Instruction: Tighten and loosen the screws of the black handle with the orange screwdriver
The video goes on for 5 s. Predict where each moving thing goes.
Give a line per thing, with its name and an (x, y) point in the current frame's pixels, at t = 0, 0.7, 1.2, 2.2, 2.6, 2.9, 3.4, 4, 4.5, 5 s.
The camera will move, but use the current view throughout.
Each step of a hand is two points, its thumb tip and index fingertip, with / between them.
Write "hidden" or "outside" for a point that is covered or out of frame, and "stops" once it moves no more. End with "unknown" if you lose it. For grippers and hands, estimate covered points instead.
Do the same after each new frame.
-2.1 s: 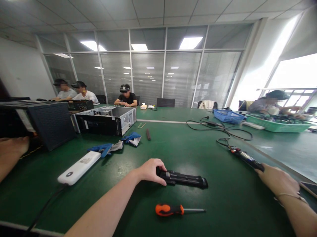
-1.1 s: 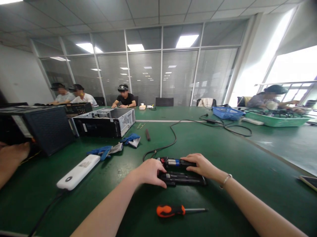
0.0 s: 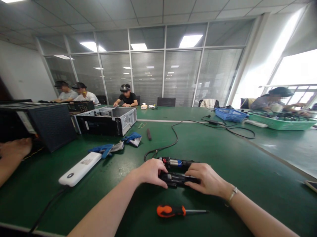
black handle cover: (182, 179) (180, 171) (177, 160) stops
left hand: (168, 190)/(169, 176) (167, 178)/(170, 164) (165, 167)/(166, 155) (162, 167)/(164, 156) (162, 166)/(165, 155) (162, 167)/(164, 156) (162, 162)/(164, 153) (163, 164)/(164, 153) (163, 166)/(165, 155) (163, 168)/(165, 153)
right hand: (188, 183)/(186, 179) (191, 178)/(186, 168) (186, 164)/(182, 157) (184, 166)/(181, 158) (184, 165)/(181, 158) (184, 166)/(181, 159) (183, 163)/(179, 157) (184, 163)/(180, 156) (184, 166)/(181, 159) (184, 166)/(180, 158)

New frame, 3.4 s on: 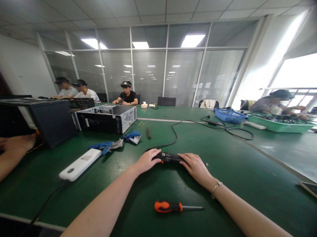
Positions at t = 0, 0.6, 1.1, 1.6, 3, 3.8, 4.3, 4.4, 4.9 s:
right hand: (182, 162)/(178, 155) (182, 161)/(178, 155) (182, 164)/(179, 158) (182, 164)/(178, 156) (183, 161)/(180, 155) (182, 162)/(179, 155) (179, 159)/(178, 156) (175, 159)/(175, 155) (170, 162)/(169, 156)

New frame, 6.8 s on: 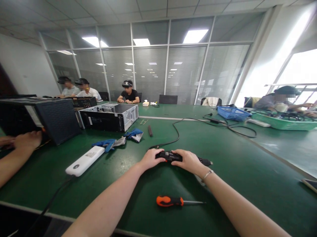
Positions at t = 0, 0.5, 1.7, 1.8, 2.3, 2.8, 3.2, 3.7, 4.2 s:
orange and black screwdriver: (176, 201) (176, 201) (181, 154) (181, 155) (176, 153) (171, 144) (175, 144) stops
right hand: (173, 162)/(172, 152) (183, 159)/(183, 160) (180, 157)/(187, 141) (180, 157)/(186, 142) (175, 156)/(175, 142) (170, 144)/(170, 130) (175, 145)/(178, 132) (176, 147)/(179, 132) (178, 146)/(183, 132)

